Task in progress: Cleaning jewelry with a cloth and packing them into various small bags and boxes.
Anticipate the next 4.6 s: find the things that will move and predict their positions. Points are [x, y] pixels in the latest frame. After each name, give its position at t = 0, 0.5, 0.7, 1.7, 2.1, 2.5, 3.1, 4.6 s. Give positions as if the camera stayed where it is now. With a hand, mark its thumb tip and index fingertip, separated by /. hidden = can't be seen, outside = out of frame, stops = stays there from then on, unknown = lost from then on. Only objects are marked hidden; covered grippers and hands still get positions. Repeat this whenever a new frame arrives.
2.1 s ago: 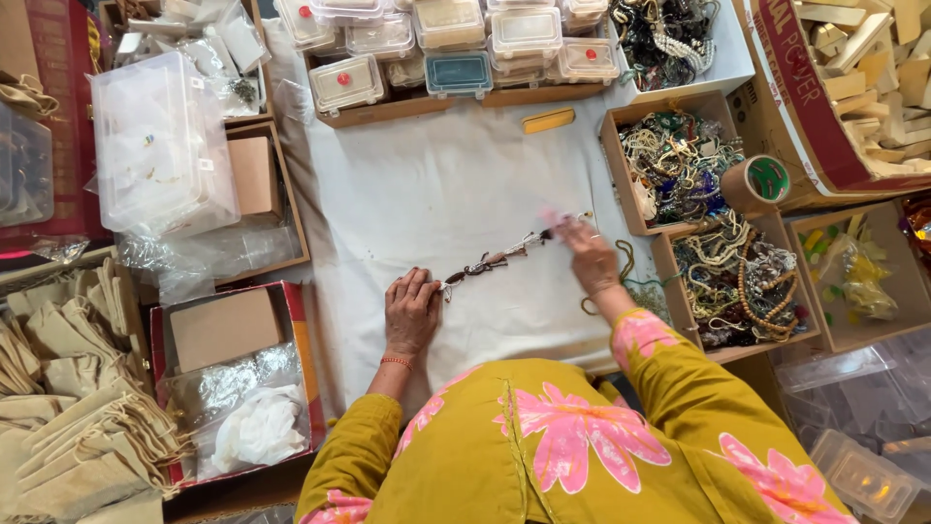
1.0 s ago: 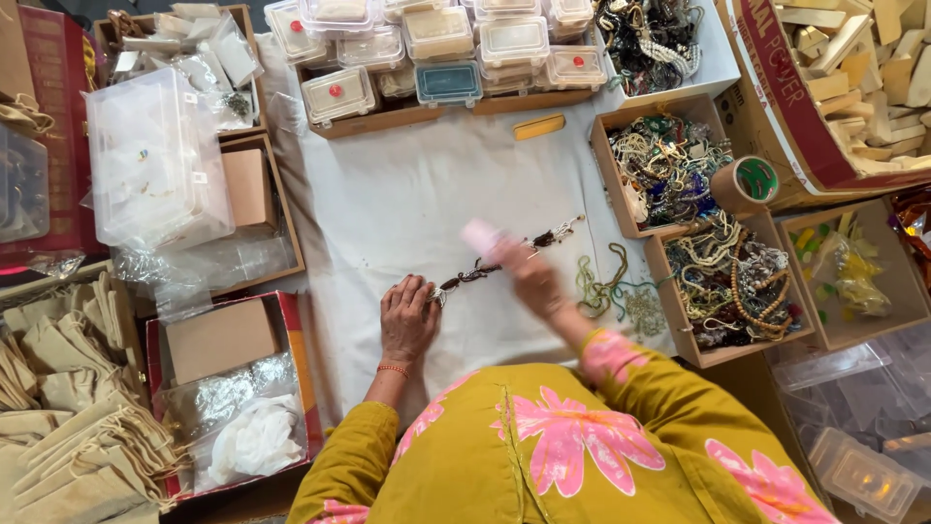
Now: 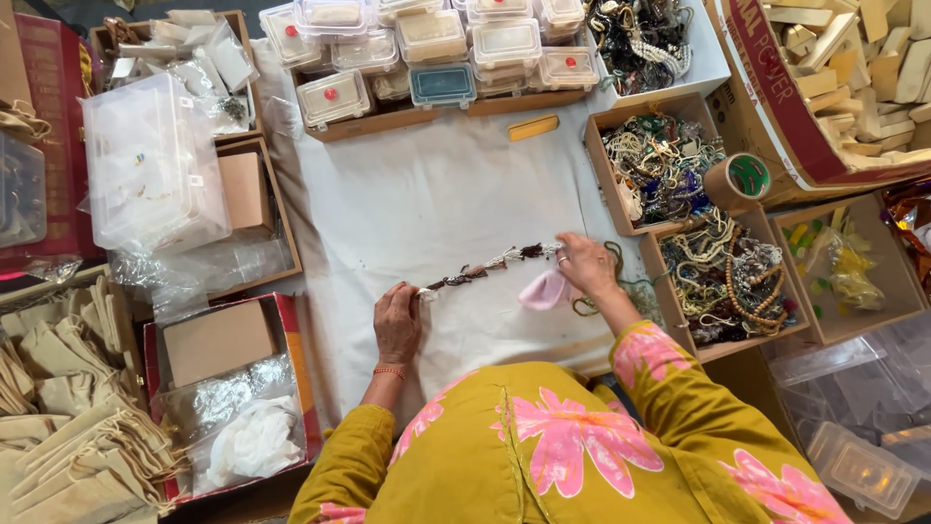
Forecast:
brown and white beaded necklace: [492, 265] [488, 235] [480, 227] [497, 242] [479, 259] [500, 241] [500, 253] [489, 288]
pink cleaning cloth: [545, 290] [545, 290] [545, 290] [475, 256] [521, 214] [467, 255] [431, 291] [586, 284]
left hand: [415, 294]/[414, 288] [412, 275]/[418, 267] [417, 292]/[428, 280] [425, 304]/[420, 298] [427, 304]/[421, 300] [426, 304]/[422, 300] [428, 303]/[420, 292] [483, 319]/[482, 281]
right hand: [559, 251]/[558, 238] [566, 215]/[563, 208] [557, 244]/[558, 231] [505, 258]/[480, 241] [537, 227]/[530, 218] [498, 261]/[477, 249] [474, 293]/[447, 279] [482, 295]/[486, 290]

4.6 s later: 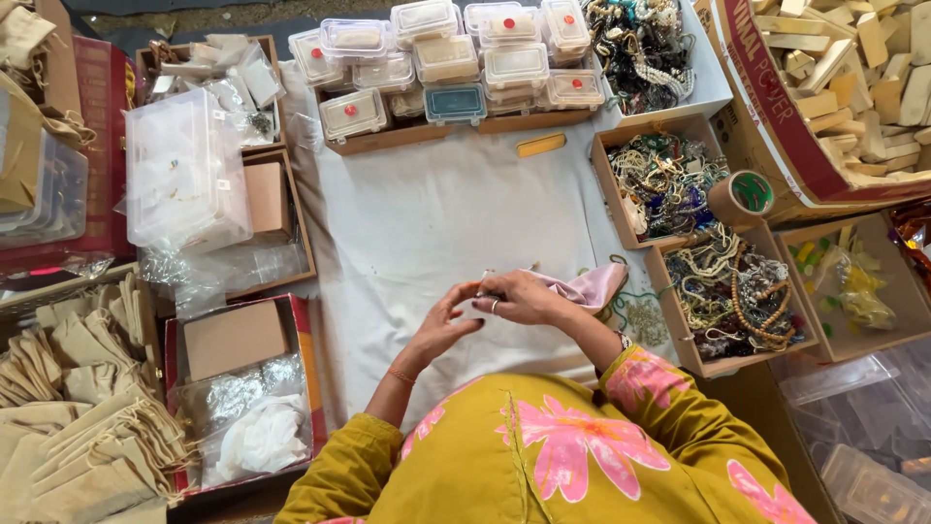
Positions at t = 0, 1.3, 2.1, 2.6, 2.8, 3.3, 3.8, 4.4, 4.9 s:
brown and white beaded necklace: [487, 293] [471, 301] [461, 285] [469, 286] [475, 285] [487, 286] [445, 287] [460, 287] [471, 298]
left hand: [481, 322]/[480, 285] [459, 291]/[482, 311] [456, 279]/[477, 275] [474, 296]/[476, 279] [484, 304]/[480, 301] [470, 278]/[461, 257] [429, 266]/[449, 256] [432, 271]/[458, 267] [464, 282]/[475, 269]
right hand: [480, 299]/[484, 294] [478, 263]/[478, 274] [466, 288]/[467, 287] [489, 265]/[468, 283] [492, 266]/[463, 289] [495, 259]/[475, 269] [490, 247]/[473, 252] [478, 253]/[450, 269] [481, 268]/[460, 284]

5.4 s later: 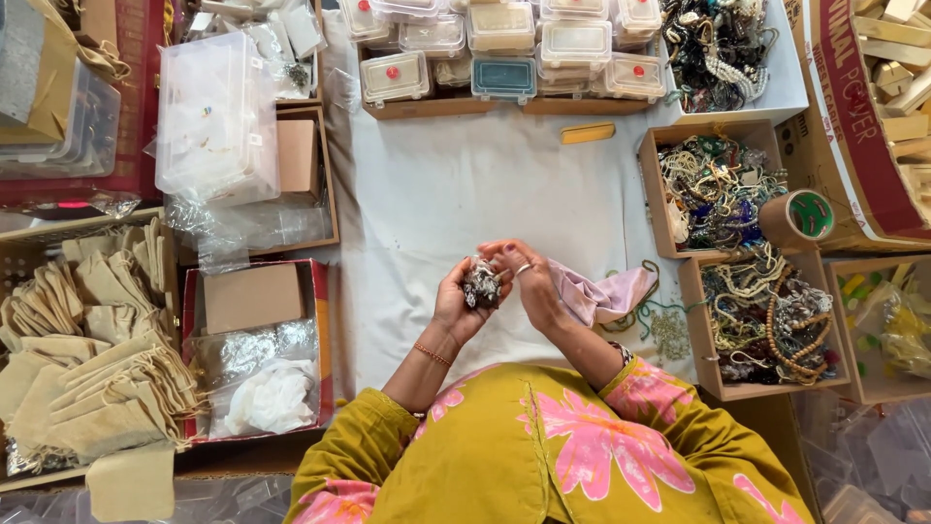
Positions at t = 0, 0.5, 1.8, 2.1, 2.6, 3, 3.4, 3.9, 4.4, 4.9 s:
brown and white beaded necklace: [482, 285] [504, 288] [509, 307] [516, 306] stops
beige drawstring pouch: hidden hidden hidden hidden hidden hidden [81, 317] [417, 300] [401, 296] [402, 301]
left hand: [467, 257]/[492, 254] [501, 279]/[512, 270] [168, 339]/[172, 331] [96, 414]/[86, 412] [116, 356]/[88, 347] [122, 348]/[114, 344] [14, 331]/[12, 333] [407, 274]/[407, 260] [446, 294]/[421, 299] [437, 292]/[423, 269]
right hand: [509, 247]/[486, 251] [509, 261]/[485, 272] [501, 282]/[492, 298] [504, 291]/[497, 294] [509, 286]/[501, 297] stops

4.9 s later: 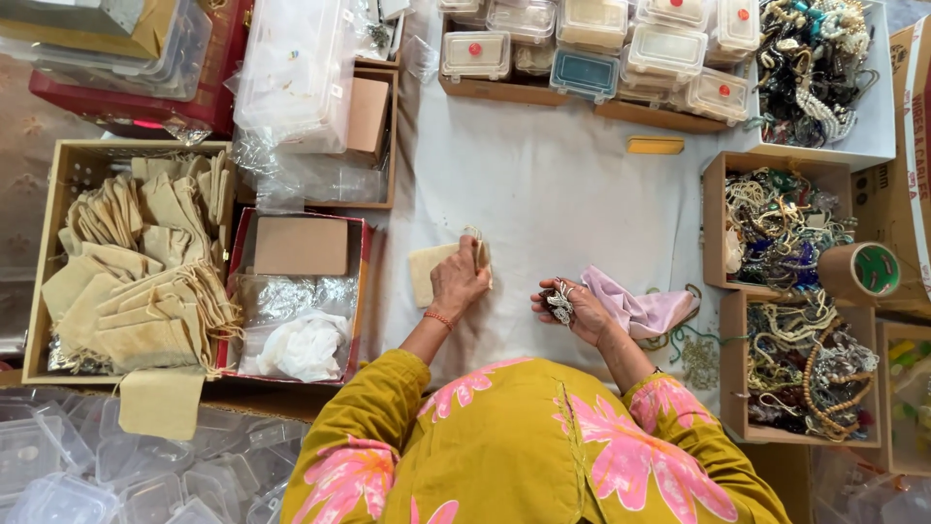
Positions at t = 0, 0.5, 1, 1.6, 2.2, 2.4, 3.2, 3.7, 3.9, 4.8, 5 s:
brown and white beaded necklace: [557, 301] [557, 296] [516, 274] [514, 281] [520, 292] [522, 297] hidden hidden hidden hidden hidden
beige drawstring pouch: [444, 271] [446, 271] [474, 270] [496, 265] [513, 264] [525, 296] [535, 274] [539, 289] [536, 284] [532, 275] [530, 280]
left hand: [480, 268]/[470, 244] [475, 274]/[475, 256] [505, 286]/[510, 253] [515, 290]/[524, 256] [508, 277]/[518, 243] [507, 299]/[543, 278] [518, 276]/[525, 263] [523, 281]/[527, 278] [520, 274]/[522, 272] [505, 255]/[518, 258] [519, 271]/[521, 266]
right hand: [559, 279]/[542, 284] [557, 273]/[542, 280] [535, 265]/[518, 252] [541, 293]/[517, 273] [558, 286]/[534, 274] [546, 294]/[537, 263] [554, 273]/[547, 263] [563, 275]/[560, 274] [561, 277]/[558, 275] [547, 285]/[542, 271] [548, 276]/[539, 269]

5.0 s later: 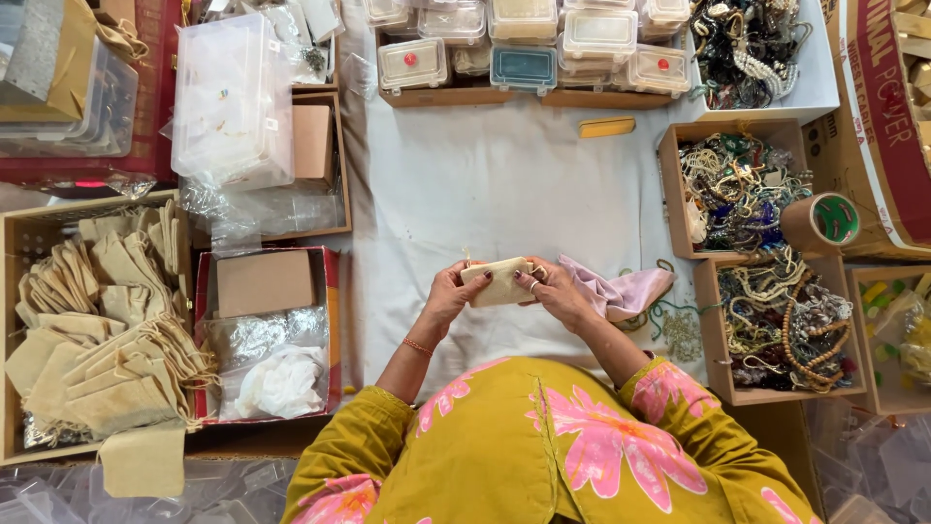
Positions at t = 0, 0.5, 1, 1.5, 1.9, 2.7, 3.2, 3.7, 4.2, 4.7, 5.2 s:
pink cleaning cloth: [617, 291] [617, 291] [617, 291] [617, 291] [617, 291] [617, 291] [617, 291] [606, 285] [603, 280] [601, 279] [582, 271]
beige drawstring pouch: [499, 281] [468, 280] [429, 251] [410, 249] [414, 249] [380, 223] [386, 233] [360, 237] stops
left hand: [487, 274]/[490, 268] [458, 269]/[450, 270] [408, 245]/[405, 255] [399, 255]/[385, 240] [401, 249]/[392, 232] [382, 230]/[374, 224] [395, 247]/[382, 224] [412, 276]/[393, 243] [413, 273]/[394, 242] [415, 273]/[401, 245] [413, 273]/[399, 252]
right hand: [516, 274]/[507, 268] [551, 267]/[551, 252] [559, 284]/[565, 255] [560, 281]/[567, 252] [560, 281]/[568, 252] [561, 281]/[569, 252] [561, 281]/[569, 252] [578, 278]/[590, 253] [580, 296]/[598, 266] [589, 287]/[601, 260] [596, 290]/[597, 268]

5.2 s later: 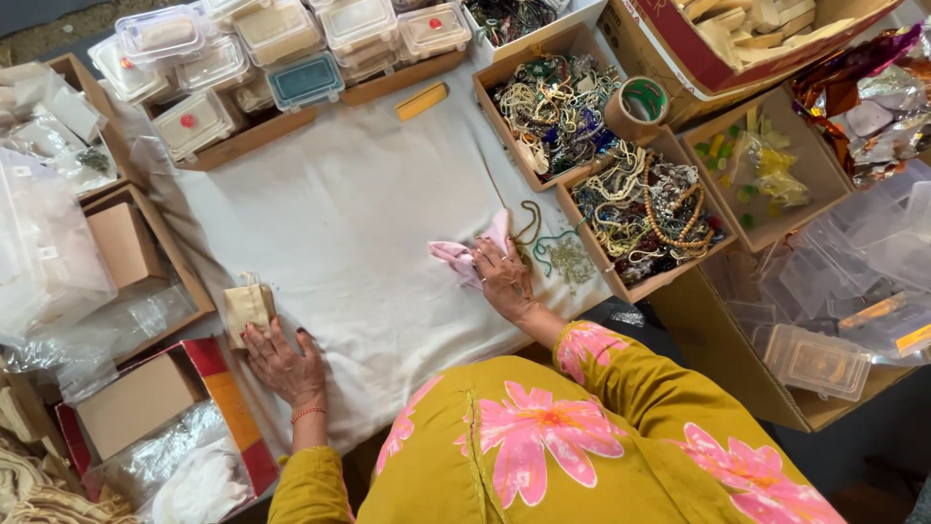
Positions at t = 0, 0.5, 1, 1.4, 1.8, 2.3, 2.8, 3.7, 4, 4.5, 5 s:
pink cleaning cloth: [470, 253] [411, 295] [411, 295] [411, 295] [411, 295] [411, 295] [406, 300] [404, 316] [417, 257] [424, 253] [424, 253]
olive green bead string: [527, 233] [500, 236] [509, 251] [472, 272] [464, 282] [461, 297] stops
small clear plastic box: hidden hidden hidden hidden hidden hidden hidden outside [159, 473] [328, 350] [343, 335]
left hand: [300, 332]/[274, 319] [314, 348]/[286, 334] [329, 365]/[302, 353] [344, 389]/[315, 378] [292, 473]/[260, 471] outside outside outside [143, 489]/[145, 462] [321, 347]/[297, 324] [321, 360]/[306, 332]
right hand: [480, 270]/[472, 248] [481, 274]/[469, 248] [506, 256]/[497, 257] [486, 288]/[469, 269] [483, 291]/[467, 271] [462, 290]/[450, 258] [404, 334]/[385, 311] [416, 327]/[405, 317] [446, 269]/[447, 255] [360, 394]/[329, 341] [374, 292]/[348, 305]

